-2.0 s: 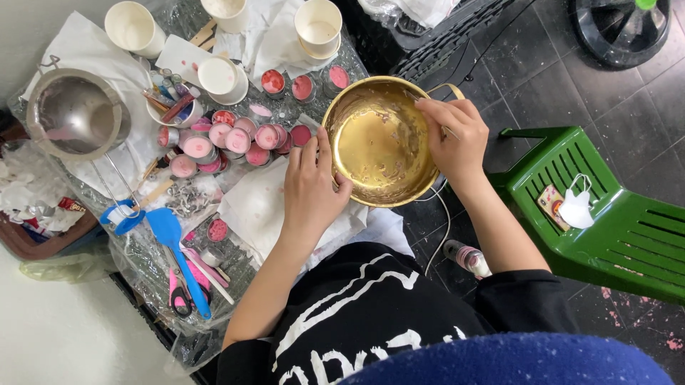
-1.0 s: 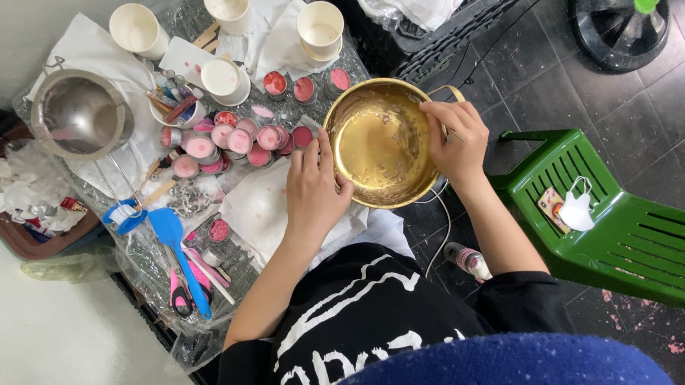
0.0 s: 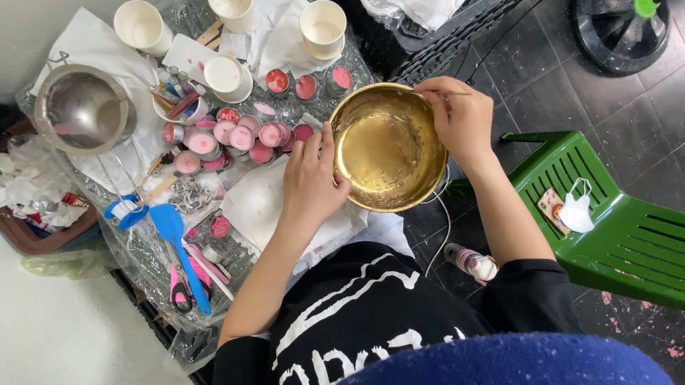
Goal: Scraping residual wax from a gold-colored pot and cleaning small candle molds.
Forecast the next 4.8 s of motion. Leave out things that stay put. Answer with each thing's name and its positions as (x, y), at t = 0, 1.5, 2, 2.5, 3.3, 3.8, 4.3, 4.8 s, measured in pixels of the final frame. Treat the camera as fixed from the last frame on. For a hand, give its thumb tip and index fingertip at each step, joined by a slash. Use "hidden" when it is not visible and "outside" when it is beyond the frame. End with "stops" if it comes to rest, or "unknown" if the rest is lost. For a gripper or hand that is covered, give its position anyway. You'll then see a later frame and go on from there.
thin metal scraping tool: (439, 93) (429, 76) (418, 71) (408, 71) (385, 74) (427, 104) (431, 114) (434, 122)
left hand: (337, 174)/(325, 124) (338, 174)/(324, 125) (338, 175)/(323, 126) (338, 177)/(322, 126) (339, 175)/(321, 127) (350, 161)/(330, 116) (374, 157)/(371, 153) (387, 155)/(385, 153)
right hand: (428, 90)/(419, 87) (421, 78)/(416, 79) (413, 70)/(409, 70) (405, 71)/(400, 69) (383, 71)/(378, 71) (419, 107)/(413, 102) (422, 118)/(418, 115) (425, 128)/(422, 121)

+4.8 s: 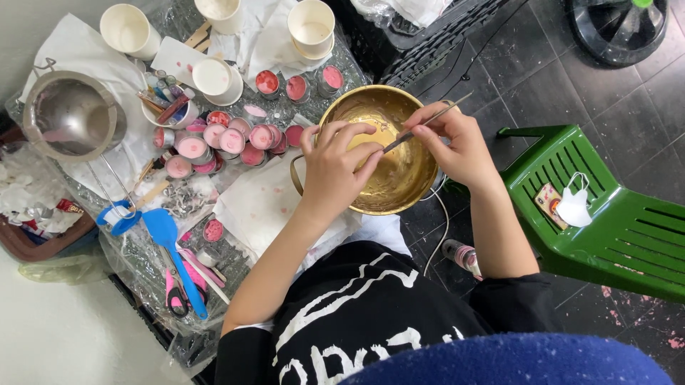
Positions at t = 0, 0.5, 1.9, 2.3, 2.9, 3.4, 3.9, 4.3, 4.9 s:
thin metal scraping tool: (426, 122) (424, 131) (424, 132) (440, 130) (433, 134) (295, 194) (182, 242) (190, 226) (174, 233)
small candle mold with pink wax chunks: (207, 258) (207, 258) (207, 258) (207, 258) (207, 258) hidden hidden hidden (232, 240)
left hand: (379, 156)/(377, 154) (384, 167)/(380, 145) (368, 171)/(362, 166) (365, 166)/(358, 163) (316, 170)/(314, 162) (217, 251)/(206, 248) (217, 261)/(209, 256) (214, 255)/(210, 261) (228, 255)/(210, 244)
right hand: (417, 128)/(414, 121) (419, 135)/(414, 134) (428, 119)/(415, 129) (433, 126)/(430, 116) (435, 123)/(429, 116) (321, 192)/(303, 188) (229, 259)/(204, 243) (232, 259)/(198, 237) (248, 245)/(233, 226)

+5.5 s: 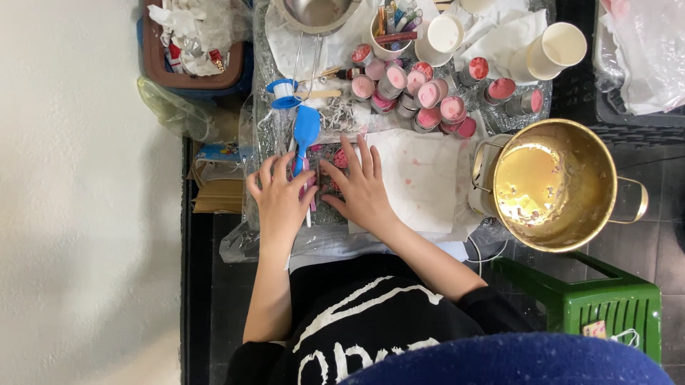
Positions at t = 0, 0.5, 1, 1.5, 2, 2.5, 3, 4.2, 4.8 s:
left hand: (316, 191)/(311, 177) (313, 185)/(312, 179) (326, 180)/(318, 178) (329, 186)/(330, 170) (329, 180)/(323, 176) (326, 178)/(326, 172) (318, 180)/(318, 169) (317, 180)/(316, 173) (312, 184)/(311, 173)
right hand: (324, 198)/(322, 164) (328, 189)/(330, 181) (337, 184)/(343, 176) (356, 181)/(355, 173) (362, 176)/(366, 170) (359, 174)/(360, 167) (328, 151)/(329, 150) (332, 148)/(334, 146) (344, 169)/(345, 166)

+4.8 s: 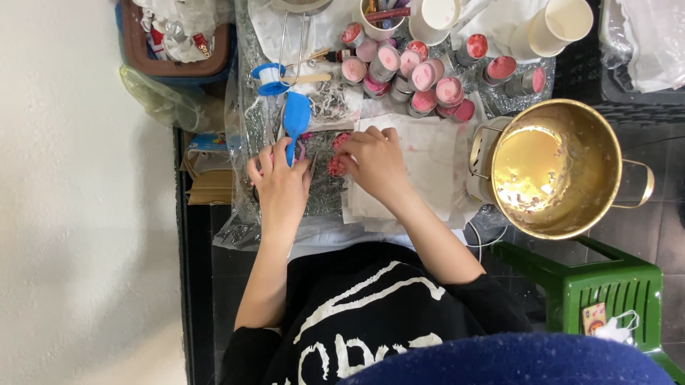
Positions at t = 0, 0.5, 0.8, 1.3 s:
small candle mold with pink wax chunks: (337, 167) (340, 166) (337, 166) (321, 179)
left hand: (308, 175)/(307, 165) (334, 166)/(330, 163) (341, 180)/(334, 148) (327, 189)/(319, 165)
right hand: (341, 160)/(342, 156) (353, 157)/(351, 131) (352, 161)/(345, 132) (347, 159)/(345, 132)

